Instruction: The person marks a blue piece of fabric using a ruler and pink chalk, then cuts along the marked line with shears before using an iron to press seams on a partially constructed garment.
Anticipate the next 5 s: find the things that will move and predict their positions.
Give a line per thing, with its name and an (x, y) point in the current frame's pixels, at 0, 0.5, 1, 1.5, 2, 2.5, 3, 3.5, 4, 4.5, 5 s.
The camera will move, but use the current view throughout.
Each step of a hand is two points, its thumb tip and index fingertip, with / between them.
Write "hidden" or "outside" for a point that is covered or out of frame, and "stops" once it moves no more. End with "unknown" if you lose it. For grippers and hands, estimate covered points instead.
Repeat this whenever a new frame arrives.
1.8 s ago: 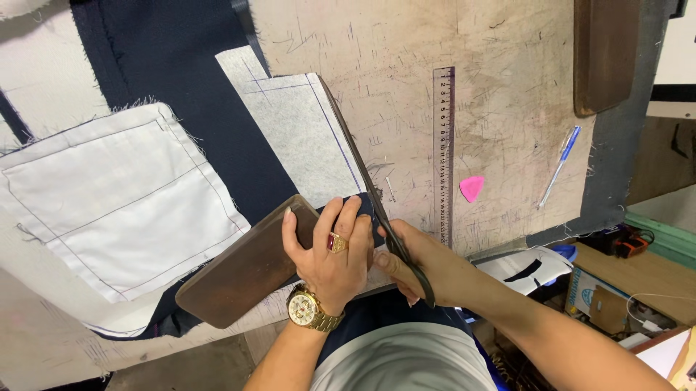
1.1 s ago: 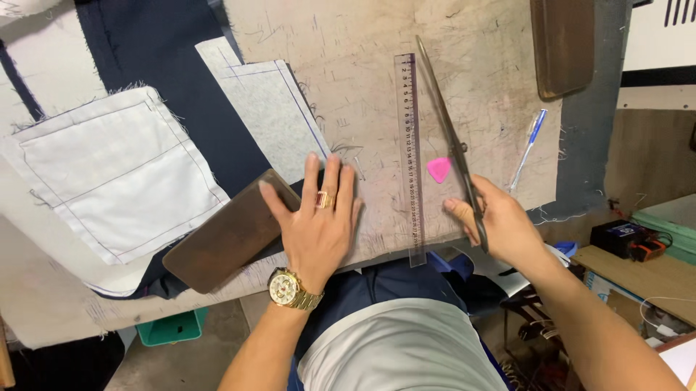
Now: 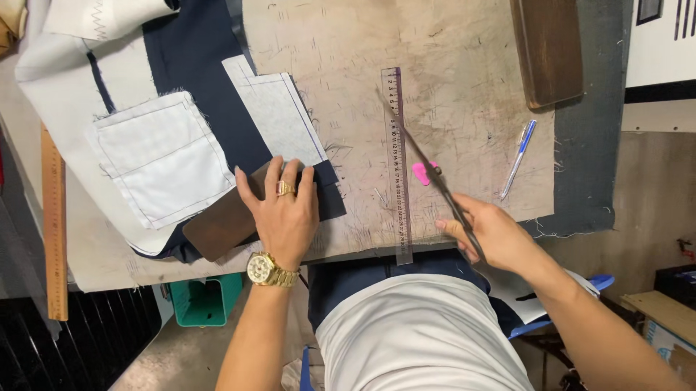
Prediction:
large metal shears: (432, 174) (463, 130) (452, 124) stops
brown rectangular fabric weight: (234, 217) (256, 202) (80, 238) (72, 252) stops
clear plastic ruler: (398, 165) (398, 165) (398, 165) (398, 165) (398, 165) (381, 176) (258, 194) (325, 128) (319, 147) stops
blue ballpoint pen: (519, 159) (519, 159) (519, 159) (519, 159) (524, 157) (468, 133) (325, 178) (324, 208) (374, 198) (363, 221) (358, 216)
navy and white unfinished garment: (183, 119) (183, 119) (183, 119) (183, 119) (183, 119) (183, 119) (183, 119) (178, 106) (181, 102) (204, 113) (213, 118)
left hand: (308, 182)/(310, 169) (271, 225)/(252, 195) (101, 246)/(52, 235) (254, 199)/(247, 180) (290, 188)/(286, 175) (375, 242)/(354, 241) (251, 276)/(253, 260) (268, 159)/(271, 147) (315, 208)/(322, 195) (317, 209)/(330, 197) (318, 206)/(333, 197)
right hand: (437, 223)/(439, 206) (449, 187)/(469, 176) (392, 215)/(392, 205) (386, 234)/(394, 229) (521, 162)/(534, 151) (450, 127)/(445, 125) (303, 178)/(302, 171) (315, 208)/(314, 206) (357, 195)/(357, 182) (352, 201)/(351, 201) (351, 197)/(348, 198)

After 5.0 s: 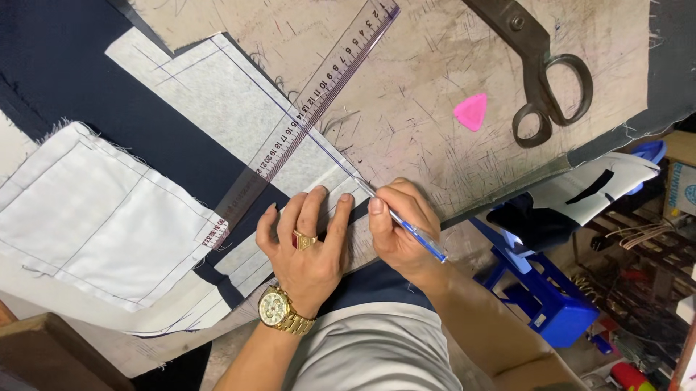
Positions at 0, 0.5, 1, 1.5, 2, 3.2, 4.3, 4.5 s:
clear plastic ruler: (299, 123) (299, 123) (299, 123) (299, 123) (299, 123) (336, 164) (342, 164) (344, 164)
blue ballpoint pen: (400, 219) (409, 221) (403, 223) (396, 219) (398, 220) (415, 235) (413, 228) (412, 227)
navy and white unfinished garment: (125, 157) (127, 158) (126, 161) (125, 157) (122, 159) (86, 124) stops
left hand: (334, 216)/(349, 197) (304, 209)/(316, 189) (342, 215)/(350, 190) (345, 213)/(353, 189) (304, 200)/(323, 179) (313, 214)/(343, 185) stops
right hand: (378, 195)/(373, 195) (390, 199)/(382, 196) (380, 199)/(374, 198) (374, 194)/(370, 194) (373, 194)/(371, 195) (375, 211)/(369, 201) (375, 204)/(369, 197) (371, 205)/(371, 196)

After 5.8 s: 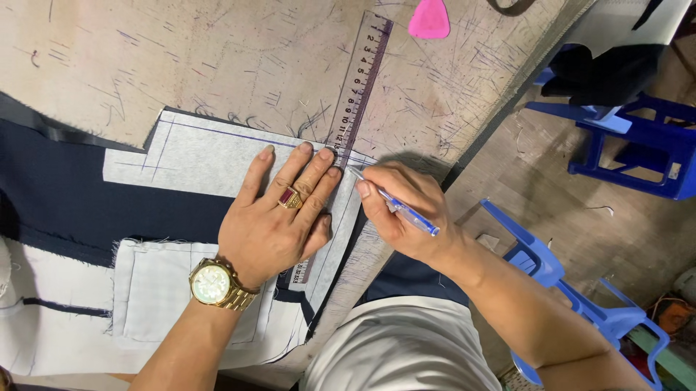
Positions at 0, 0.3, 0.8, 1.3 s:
clear plastic ruler: (339, 147) (339, 148) (330, 145) (322, 165)
blue ballpoint pen: (394, 201) (398, 197) (409, 186) (413, 185)
left hand: (328, 209)/(339, 171) (329, 208)/(340, 171) (324, 210)/(333, 168) (112, 233)/(83, 207)
right hand: (365, 182)/(365, 172) (366, 181)/(364, 171) (387, 175)/(378, 153) (386, 167)/(375, 149)

